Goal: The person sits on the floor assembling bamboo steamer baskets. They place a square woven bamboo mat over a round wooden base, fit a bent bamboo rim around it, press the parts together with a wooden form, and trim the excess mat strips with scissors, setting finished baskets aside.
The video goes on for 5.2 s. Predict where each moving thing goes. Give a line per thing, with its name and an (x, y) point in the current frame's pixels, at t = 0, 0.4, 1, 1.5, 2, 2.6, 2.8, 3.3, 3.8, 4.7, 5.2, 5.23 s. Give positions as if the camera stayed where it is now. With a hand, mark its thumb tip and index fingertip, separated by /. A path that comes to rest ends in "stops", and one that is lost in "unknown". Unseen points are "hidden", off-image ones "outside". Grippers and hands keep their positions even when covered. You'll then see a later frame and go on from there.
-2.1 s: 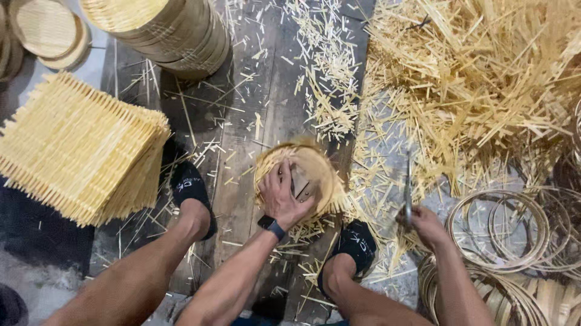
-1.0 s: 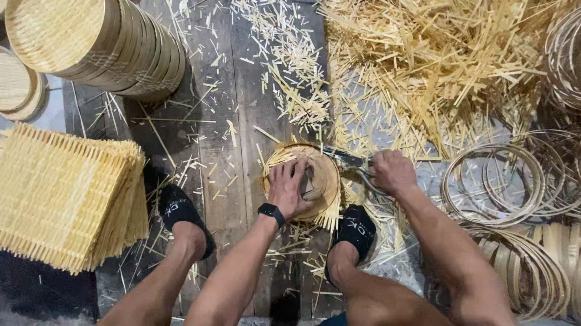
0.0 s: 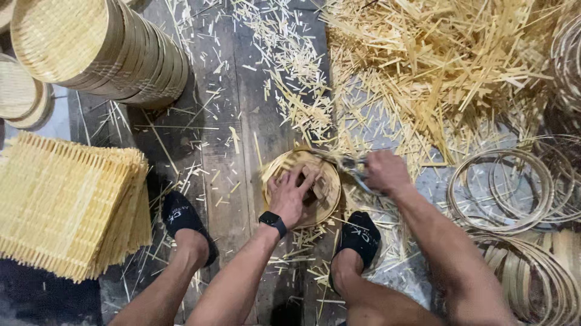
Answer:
large metal scissors: (350, 165) (347, 162) (355, 171) (346, 173) (348, 173) (340, 161) (335, 161) (337, 162) (404, 154) (401, 159) stops
round wooden form with handle: (304, 187) (299, 188) (298, 189) (300, 192) (300, 188) (301, 188) (300, 190) (302, 192) (306, 199) (307, 209) (303, 205) (301, 202)
round woven bamboo basket: (302, 187) (297, 188) (297, 189) (300, 192) (300, 188) (301, 188) (300, 190) (302, 192) (306, 199) (308, 209) (305, 207) (302, 204)
left hand: (298, 210)/(318, 172) (312, 206)/(307, 166) (312, 211)/(299, 160) (301, 217)/(316, 176) (312, 195)/(294, 160) (298, 201)/(316, 171) (296, 206)/(321, 177) (293, 216)/(326, 190) (302, 174)/(289, 157) (279, 175)/(271, 175) (270, 178)/(274, 179) (270, 183)/(275, 181)
right hand: (365, 173)/(371, 171) (360, 174)/(369, 164) (356, 176)/(366, 170) (346, 174)/(357, 149) (353, 178)/(371, 169) (360, 172)/(377, 165) (359, 167)/(362, 156) (366, 178)/(376, 166) (396, 178)/(426, 154) (332, 196)/(338, 194) (331, 191)/(331, 194) (331, 193)/(330, 196)

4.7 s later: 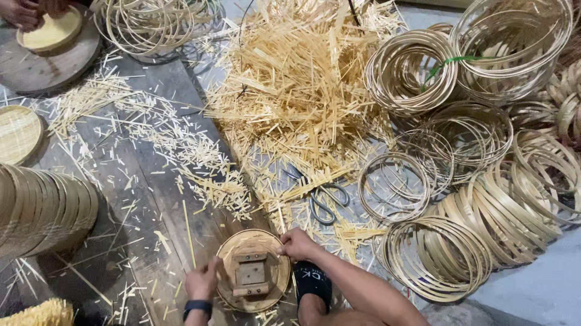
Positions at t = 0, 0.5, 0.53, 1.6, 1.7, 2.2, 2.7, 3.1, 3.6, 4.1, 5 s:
round wooden form with handle: (252, 271) (247, 269) (243, 268) (240, 263) (235, 260) (247, 247) (245, 250) (256, 255) (291, 230) (248, 241) (229, 241)
round woven bamboo basket: (252, 271) (248, 270) (244, 269) (242, 264) (234, 262) (237, 243) (232, 247) (214, 257) (214, 249) (60, 108) (60, 108)
left hand: (218, 252)/(212, 255) (210, 259)/(216, 258) (211, 264)/(217, 260) (228, 285)/(228, 276) (212, 283)/(207, 273) (216, 247)/(214, 240) (212, 246)/(210, 237) (165, 256)/(176, 253) (203, 279)/(206, 271) (225, 235)/(229, 231) outside
right hand: (271, 248)/(276, 244) (268, 244)/(271, 246) (269, 246)/(271, 249) (271, 261)/(272, 251) (263, 256)/(271, 234) (247, 260)/(258, 241) (242, 264)/(256, 241) (279, 255)/(267, 242) (306, 234)/(298, 215) (277, 223)/(260, 222) (271, 232)/(267, 238)

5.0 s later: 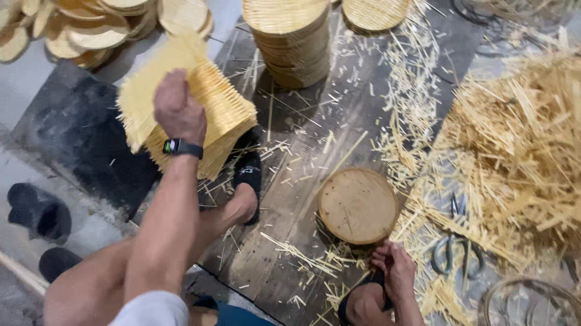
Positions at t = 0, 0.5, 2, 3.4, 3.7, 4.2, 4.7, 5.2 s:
square woven bamboo mat: (162, 91) (368, 211) (356, 218) stops
thin bamboo rim hoop: hidden hidden outside outside outside (394, 217) (384, 244) (373, 249)
left hand: (185, 85)/(186, 69) (352, 259)/(361, 234) (284, 175)/(275, 163) (459, 274)/(462, 252) (429, 223)/(398, 267) (344, 180)/(352, 190) (347, 174)/(335, 193) (344, 183)/(340, 201)
right hand: (396, 240)/(384, 237) (391, 229)/(396, 224) outside outside (409, 284)/(426, 286) (479, 240)/(467, 229) (479, 227)/(468, 249) (453, 233)/(427, 240)

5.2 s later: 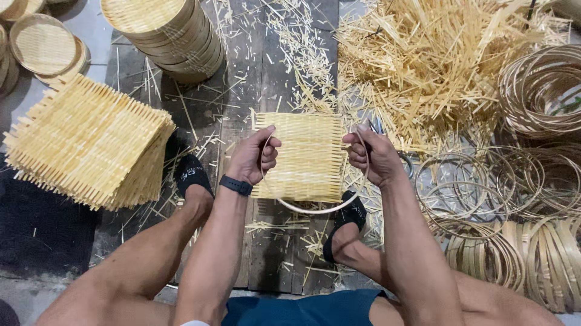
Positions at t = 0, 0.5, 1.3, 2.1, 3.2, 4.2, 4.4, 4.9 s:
thin bamboo rim hoop: (315, 170) (303, 153) (297, 162) (298, 162) (298, 172) (302, 165) (304, 167) (302, 161)
left hand: (270, 129)/(274, 145) (254, 129)/(264, 135) (265, 150)/(261, 147) (266, 154)/(263, 153) (296, 135)/(297, 129) (300, 126)/(302, 124) (299, 128)/(301, 127) (304, 116)/(300, 122)
right hand: (363, 127)/(349, 143) (356, 134)/(347, 135) (330, 154)/(335, 153) (330, 155)/(333, 153) (280, 203)/(289, 166) (276, 193)/(279, 170) (293, 167)/(293, 160) (314, 124)/(312, 126)

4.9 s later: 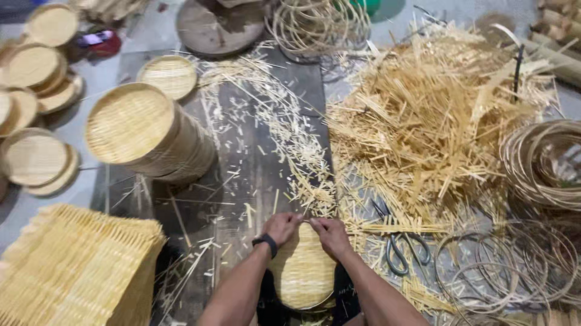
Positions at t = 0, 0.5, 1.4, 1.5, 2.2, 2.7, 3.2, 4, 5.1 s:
large metal scissors: (398, 239) (398, 239) (398, 239) (398, 239) (397, 257) (447, 225) (417, 231) (348, 247) (342, 243)
round wooden form with handle: hidden hidden hidden hidden (292, 276) (306, 264) (303, 262) (313, 269) (309, 268)
square woven bamboo mat: (304, 264) (302, 266) (303, 267) (306, 266) (294, 278) (307, 264) (305, 262) (315, 269) (307, 268)
left hand: (301, 214)/(297, 217) (288, 206)/(281, 198) (309, 244)/(292, 221) (304, 251)/(295, 228) (312, 292)/(293, 251) (317, 291)/(326, 253) (316, 280)/(306, 244) (311, 280)/(324, 251) (314, 291)/(322, 263)
right hand: (312, 221)/(311, 221) (294, 209)/(296, 218) (400, 248)/(409, 229) (444, 253)/(451, 246) (396, 275)/(398, 265) (428, 253)/(427, 250) (397, 231)/(401, 235) (368, 259)/(375, 246) (360, 249)/(368, 240)

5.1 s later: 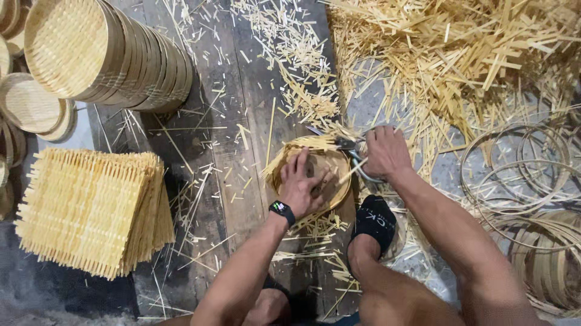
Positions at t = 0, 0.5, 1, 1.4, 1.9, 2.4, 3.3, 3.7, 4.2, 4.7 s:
large metal scissors: (352, 148) (353, 151) (362, 165) (370, 164) (351, 157) (351, 150) (358, 152) (365, 155) (362, 153) (348, 147)
left hand: (320, 199)/(326, 170) (316, 202)/(328, 179) (329, 195)/(312, 150) (331, 195)/(313, 152) (321, 205)/(323, 160) (329, 185)/(299, 159) (329, 202)/(299, 153) (321, 204)/(308, 154) (333, 198)/(314, 154) (319, 203)/(324, 161)
right hand: (372, 152)/(383, 141) (367, 163)/(380, 141) (374, 183)/(388, 156) (376, 171)/(390, 163) (370, 159)/(379, 147) (371, 154)/(379, 152) (378, 155)/(381, 146) (379, 154)/(383, 142) (381, 154)/(385, 144) (376, 157)/(379, 141)

